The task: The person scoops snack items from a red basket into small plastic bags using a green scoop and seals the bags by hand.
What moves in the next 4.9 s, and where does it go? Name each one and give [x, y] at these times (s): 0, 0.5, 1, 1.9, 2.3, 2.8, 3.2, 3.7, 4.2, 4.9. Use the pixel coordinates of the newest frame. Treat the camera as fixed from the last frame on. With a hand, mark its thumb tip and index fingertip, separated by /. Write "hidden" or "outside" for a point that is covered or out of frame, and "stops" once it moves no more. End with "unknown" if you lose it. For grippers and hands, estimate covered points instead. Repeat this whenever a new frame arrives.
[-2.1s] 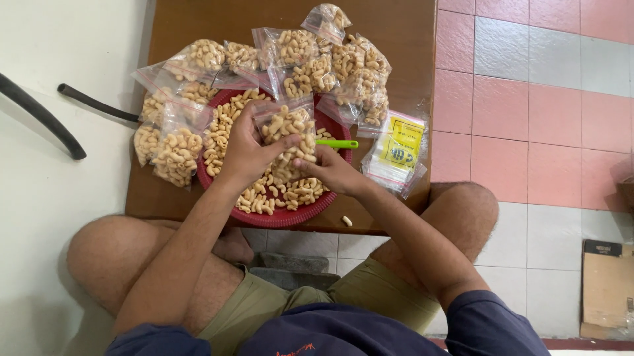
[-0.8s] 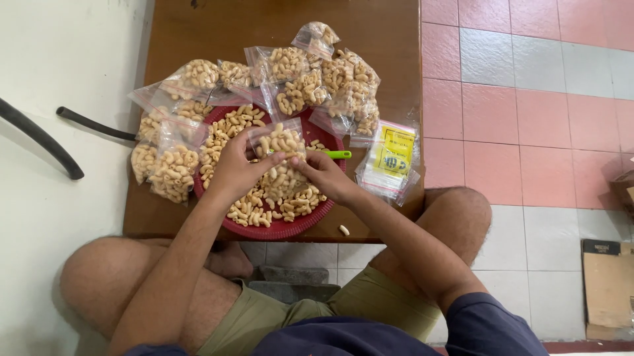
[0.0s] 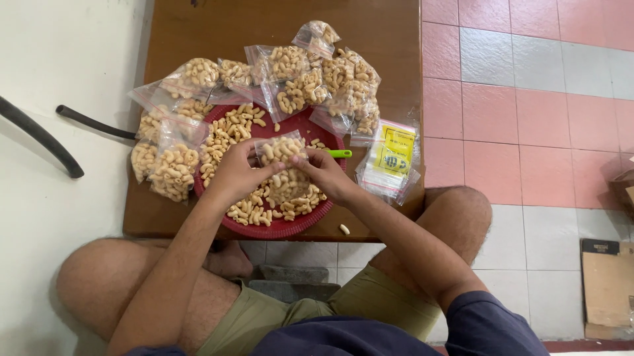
clear zip bag of snacks: [282, 166] [284, 173] [284, 178] [283, 177] [286, 182] [290, 184] [286, 181] stops
left hand: [282, 169]/[272, 142] [275, 164]/[268, 145] [267, 153]/[260, 140] [274, 162]/[257, 146] [268, 162]/[254, 140] [266, 160]/[261, 146] [261, 154]/[253, 138] [274, 160]/[260, 144] [280, 168]/[262, 145] [277, 167]/[264, 147]

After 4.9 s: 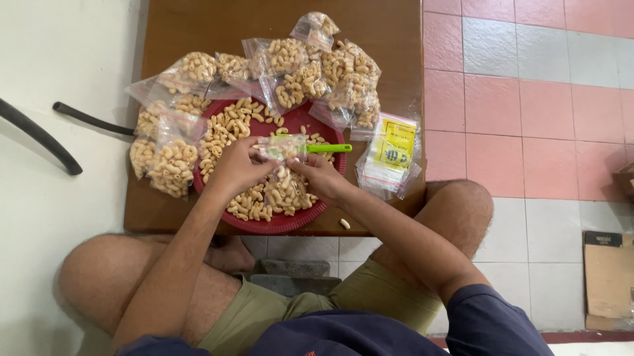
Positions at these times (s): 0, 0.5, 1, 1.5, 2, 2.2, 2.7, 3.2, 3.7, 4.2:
clear zip bag of snacks: [285, 173] [286, 176] [289, 180] [290, 168] [292, 150] [297, 146] [300, 143] [303, 147] [306, 151] [304, 142]
left hand: [277, 163]/[264, 142] [275, 154]/[268, 151] [275, 157]/[271, 156] [268, 148]/[269, 146] [268, 121]/[268, 121] [274, 116]/[272, 116] [291, 127]/[293, 129] [301, 133]/[306, 135] [304, 138]/[307, 137] [293, 129]/[297, 128]
right hand: [285, 160]/[286, 166] [286, 154]/[286, 166] [289, 159]/[290, 164] [297, 148]/[285, 151] [283, 170]/[280, 148] [293, 160]/[290, 142] [303, 144]/[304, 119] [309, 135]/[310, 133] [311, 138]/[311, 136] [317, 130]/[319, 130]

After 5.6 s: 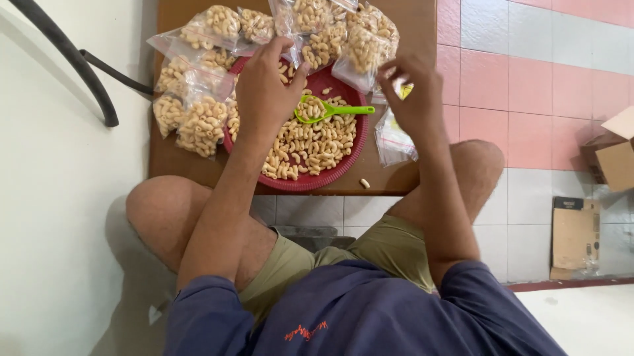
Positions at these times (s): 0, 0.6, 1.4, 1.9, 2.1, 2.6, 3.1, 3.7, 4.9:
clear zip bag of snacks: [363, 55] [369, 36] [372, 50] stops
clear zip bag: hidden hidden [387, 148] [364, 97] [345, 88] [341, 78] [349, 80] [339, 85] [336, 90]
left hand: [307, 63]/[293, 48] [317, 69]/[301, 54] [315, 80]/[298, 68] [359, 106]/[341, 73] [328, 73]/[330, 66] [314, 67]/[307, 53] [341, 98]/[343, 97] [323, 90]/[316, 92] [316, 58]/[314, 85]
right hand: [380, 74]/[379, 74] [354, 75]/[354, 54] [400, 137]/[397, 137] [390, 103]/[386, 107] [362, 101]/[357, 79] [357, 83]/[364, 80] [346, 92]/[350, 79] [353, 96]/[342, 92] [357, 102]/[344, 94]

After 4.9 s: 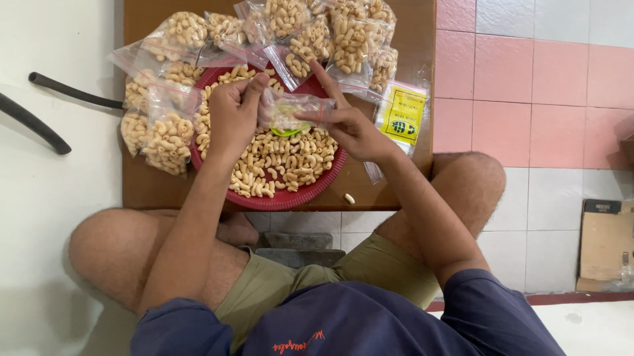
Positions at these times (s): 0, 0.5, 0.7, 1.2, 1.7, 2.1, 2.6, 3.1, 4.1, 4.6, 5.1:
clear zip bag: [292, 111] [279, 111] [293, 131] [285, 126] [257, 119] [257, 118] [265, 115] [269, 114] [271, 103] stops
green plastic scoop: [295, 123] [295, 123] [295, 123] [310, 121] [302, 122] [305, 104] [320, 91] [323, 87] [303, 80] [303, 79] [299, 86]
left hand: [266, 76]/[271, 104] [298, 130]/[260, 56] [298, 173]/[309, 112] [295, 147]/[283, 115] [276, 125]/[252, 105] [274, 126]/[251, 100] [282, 121]/[257, 101] [284, 126]/[259, 101] [295, 107]/[268, 92] stops
right hand: [319, 122]/[298, 117] [328, 131]/[291, 121] [314, 147]/[276, 149] [324, 126]/[311, 108] [327, 128]/[317, 114] [326, 110]/[327, 97] [341, 101]/[344, 89] [346, 94]/[347, 88] [335, 103]/[335, 87] [339, 102]/[334, 88] [340, 103]/[333, 92]

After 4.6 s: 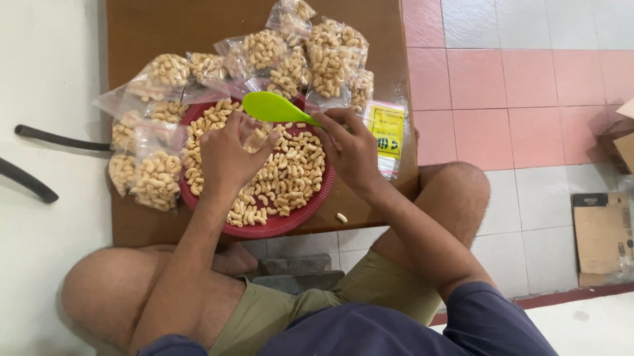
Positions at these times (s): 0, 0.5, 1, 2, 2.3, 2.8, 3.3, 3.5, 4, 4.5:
clear zip bag: [255, 134] [253, 139] [243, 130] [238, 126] [237, 126] [237, 127] [237, 126] [237, 126] [220, 137] [213, 139]
green plastic scoop: [282, 110] [279, 116] [302, 89] [306, 106] stops
left hand: [280, 136]/[253, 128] [277, 140]/[251, 126] [267, 135]/[242, 118] [262, 131]/[231, 103] [261, 132]/[229, 105] [260, 131]/[229, 104] [259, 131]/[230, 105] [260, 132]/[230, 105] [233, 134]/[213, 98] [231, 133]/[208, 100]
right hand: [319, 128]/[313, 115] [320, 129]/[312, 119] [339, 109]/[329, 99] [332, 125]/[324, 108] [337, 126]/[325, 109] stops

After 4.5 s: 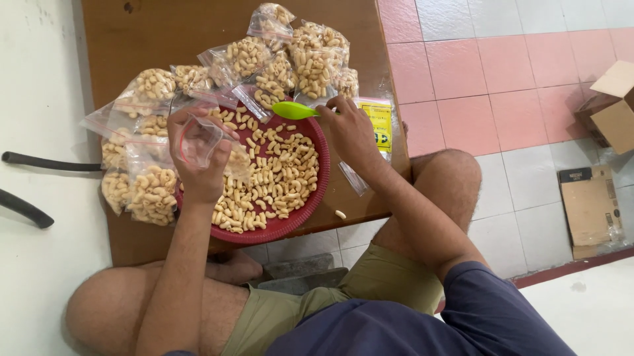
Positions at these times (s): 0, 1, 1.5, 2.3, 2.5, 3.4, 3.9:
clear zip bag: [211, 148] [215, 147] [234, 140] [220, 154] stops
green plastic scoop: [298, 111] [282, 157] [292, 113] [262, 123] [268, 123] [283, 122] [287, 159]
left hand: [228, 141]/[202, 110] [239, 139]/[213, 112] [261, 148]/[232, 122] [242, 159]/[220, 135] stops
right hand: [331, 126]/[317, 111] [309, 158]/[294, 151] [329, 133]/[312, 115] [307, 154]/[289, 133] [315, 155]/[297, 133] [327, 145]/[306, 128] [313, 172]/[304, 159]

